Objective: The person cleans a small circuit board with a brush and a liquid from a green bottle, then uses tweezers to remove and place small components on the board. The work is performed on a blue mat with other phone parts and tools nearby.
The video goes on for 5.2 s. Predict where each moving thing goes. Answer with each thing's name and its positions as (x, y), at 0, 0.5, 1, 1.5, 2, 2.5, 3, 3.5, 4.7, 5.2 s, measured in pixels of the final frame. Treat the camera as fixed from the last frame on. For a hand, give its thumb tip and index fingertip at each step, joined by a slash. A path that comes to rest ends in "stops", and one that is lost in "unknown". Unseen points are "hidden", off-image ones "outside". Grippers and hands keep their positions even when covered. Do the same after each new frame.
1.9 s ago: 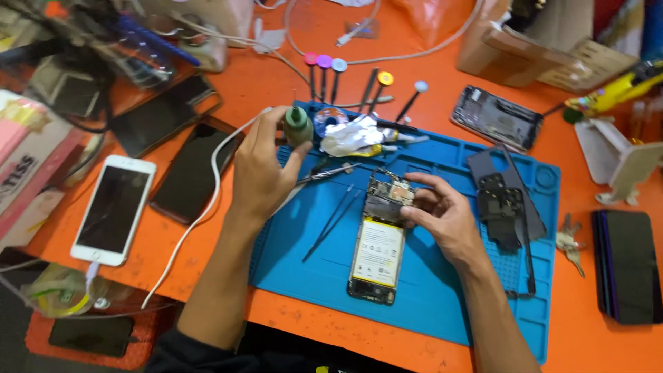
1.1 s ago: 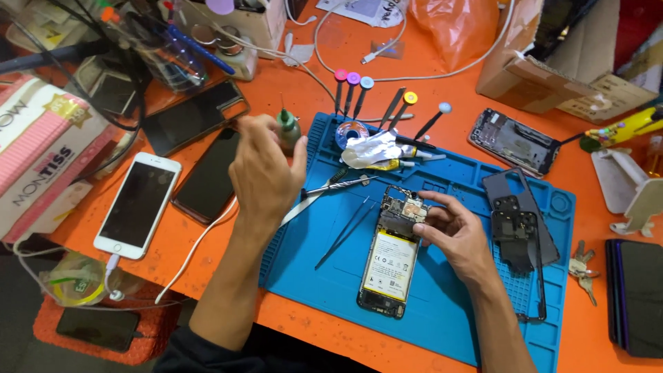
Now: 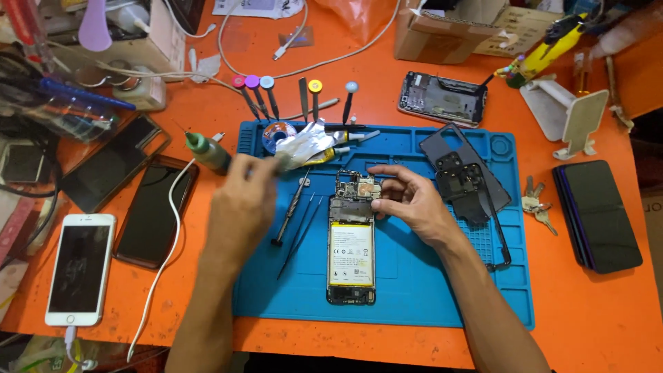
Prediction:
pale cleaning toothbrush: (267, 172) (321, 190) (322, 193) (315, 190) (325, 201) (328, 201) (340, 207) (343, 209) (323, 199) (319, 195)
left hand: (269, 177)/(279, 161) (323, 187)/(349, 174) (325, 192)/(349, 178) (313, 190)/(337, 179) (331, 203)/(356, 191) (337, 203)/(355, 186) (342, 210)/(367, 194) (347, 212)/(371, 198) (325, 199)/(351, 180) (319, 193)/(343, 176)

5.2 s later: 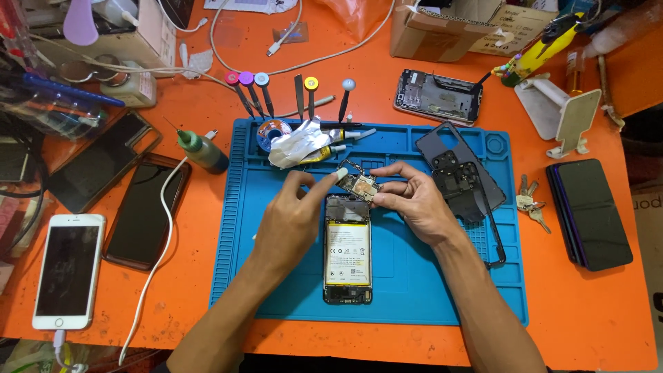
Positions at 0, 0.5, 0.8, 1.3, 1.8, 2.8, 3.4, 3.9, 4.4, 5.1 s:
pale cleaning toothbrush: (314, 197) (336, 210) (326, 202) (338, 211) (330, 202) (318, 197) (334, 210) (337, 212) (331, 209) (321, 200)
left hand: (313, 194)/(337, 177) (339, 212)/(365, 194) (332, 201)/(356, 183) (343, 212)/(363, 199) (333, 201)/(358, 186) (319, 200)/(343, 180) (338, 211)/(362, 197) (345, 213)/(365, 201) (339, 210)/(360, 196) (323, 200)/(347, 183)

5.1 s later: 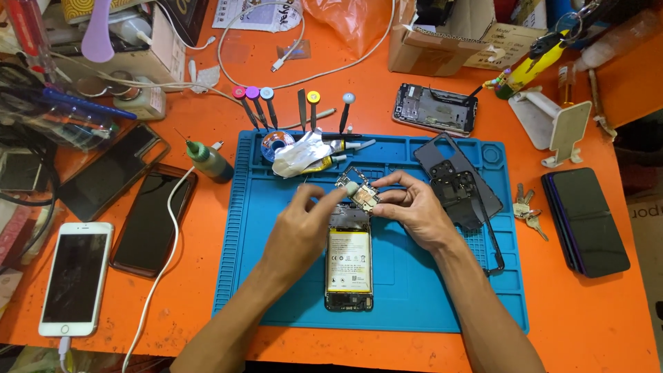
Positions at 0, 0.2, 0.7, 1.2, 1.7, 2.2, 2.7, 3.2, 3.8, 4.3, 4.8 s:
small circuit board: (357, 190) (356, 190) (354, 193) (355, 196) (357, 208) (348, 213) (362, 205) (358, 213) (372, 213) (371, 207) (380, 201)
pale cleaning toothbrush: (323, 207) (335, 217) (336, 218) (331, 226) (327, 223) (310, 204) (331, 220) (338, 225) (331, 213) (334, 216) (306, 208)
left hand: (325, 208)/(348, 191) (342, 216)/(362, 203) (343, 219)/(367, 202) (347, 218)/(359, 213) (346, 214)/(347, 218) (329, 200)/(333, 209) (345, 219)/(356, 198) (351, 224)/(361, 214) (339, 214)/(347, 201) (346, 219)/(353, 206) (306, 197)/(301, 184)
right hand: (373, 213)/(374, 183) (374, 215)/(373, 185) (370, 214)/(368, 185) (372, 214)/(370, 188) (371, 218)/(367, 200) (349, 238)/(359, 181) (359, 237)/(362, 171) (369, 250)/(358, 181) (382, 251)/(367, 178) (383, 246)/(370, 175) (393, 235)/(376, 169)

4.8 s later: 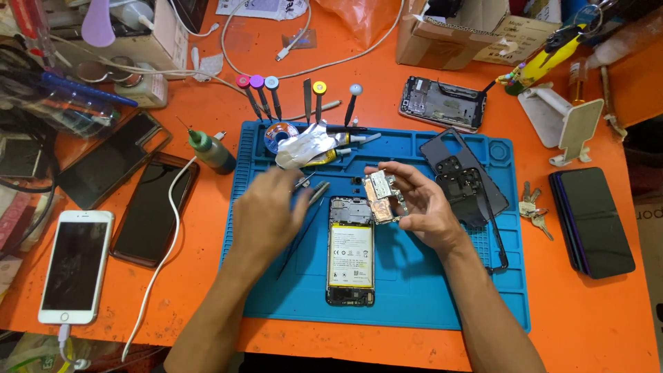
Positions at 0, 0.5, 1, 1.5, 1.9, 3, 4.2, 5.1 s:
green needle-tip bottle: (213, 152) (213, 152) (251, 163) (305, 179) (297, 180) (296, 196) (296, 198) (304, 206)
small circuit board: (384, 197) (371, 201) (361, 203) (378, 186) (367, 183) (364, 188) stops
pale cleaning toothbrush: (309, 202) (296, 215) stops
left hand: (309, 191)/(304, 178) (232, 153)/(164, 139) (270, 166)/(248, 146) (311, 186)/(313, 161) (303, 184)/(313, 163) (301, 204)/(305, 178) (306, 207)/(310, 180) (315, 215)/(319, 189)
right hand: (397, 232)/(381, 163) (383, 232)/(365, 167) (375, 229)/(358, 172) (402, 184)/(372, 162) (385, 186)/(372, 167) stops

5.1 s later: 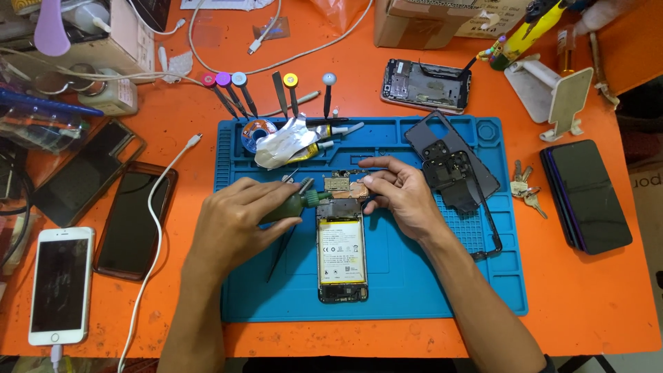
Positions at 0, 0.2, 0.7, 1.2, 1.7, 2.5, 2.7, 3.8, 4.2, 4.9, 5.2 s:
green needle-tip bottle: (287, 206) (275, 201) (286, 197) (274, 196) (267, 198) (274, 198) (275, 203) (214, 160) (181, 161) (178, 167) (178, 167)
small circuit board: (346, 185) (346, 182) (343, 183) (345, 182) (348, 174) (346, 183) (346, 183) (352, 164) (340, 175) (347, 170) (348, 168)
pale cleaning toothbrush: (293, 201) (293, 201) (293, 201) (293, 201) (293, 201) (293, 201) (293, 201) (293, 201) (293, 201) (284, 204) (280, 186)
left hand: (299, 215)/(299, 188) (284, 209)/(282, 182) (297, 204)/(295, 177) (283, 204)/(282, 175) (277, 205)/(276, 177) (290, 206)/(282, 175) (291, 209)/(285, 179) (236, 169)/(203, 145) (196, 167)/(159, 144) (288, 206)/(280, 201) (282, 191)/(285, 187)
right hand: (365, 181)/(359, 162) (364, 179)/(359, 162) (360, 189)/(357, 169) (360, 187)/(357, 166) (365, 179)/(361, 160) (364, 182)/(363, 173) (364, 183)/(364, 173) (371, 177)/(371, 166) (361, 185)/(358, 175) (367, 181)/(363, 172) (367, 180)/(365, 169)

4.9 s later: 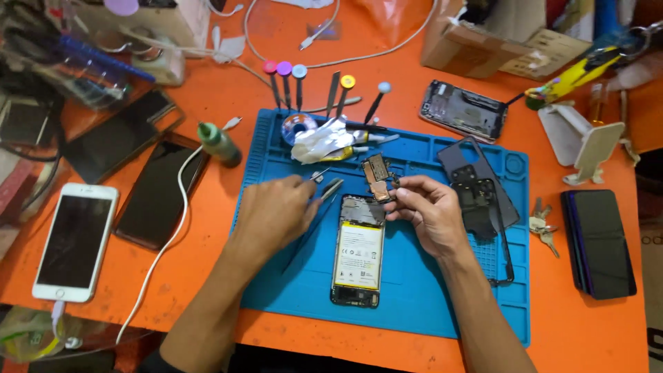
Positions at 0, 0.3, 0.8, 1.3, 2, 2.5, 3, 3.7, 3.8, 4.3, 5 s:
small circuit board: (380, 177) (382, 176) (376, 186) (370, 192) (370, 194) (371, 194) (376, 185) (383, 183) (380, 183) (388, 193) (376, 200)
pale cleaning toothbrush: (318, 200) (321, 181) (343, 184) (354, 198) (350, 193) (351, 190) (357, 204) (342, 185) (348, 197) (349, 201) (343, 193)
left hand: (317, 202)/(310, 196) (317, 186)/(320, 183) (338, 186)/(344, 181) (352, 201)/(357, 199) (349, 195)/(352, 196) (346, 194)/(347, 196) (353, 207)/(357, 208) (347, 193)/(343, 182) (357, 209)/(355, 198) (359, 200)/(368, 204) (357, 198)/(364, 197)
right hand: (398, 192)/(396, 182) (400, 190)/(397, 180) (394, 197)/(392, 189) (390, 201)/(386, 194) (390, 201)/(386, 194) (392, 199)/(386, 194) (399, 194)/(394, 186) (400, 195)/(396, 187) (398, 197)/(395, 188) (378, 219)/(380, 205) (384, 212)/(385, 199)

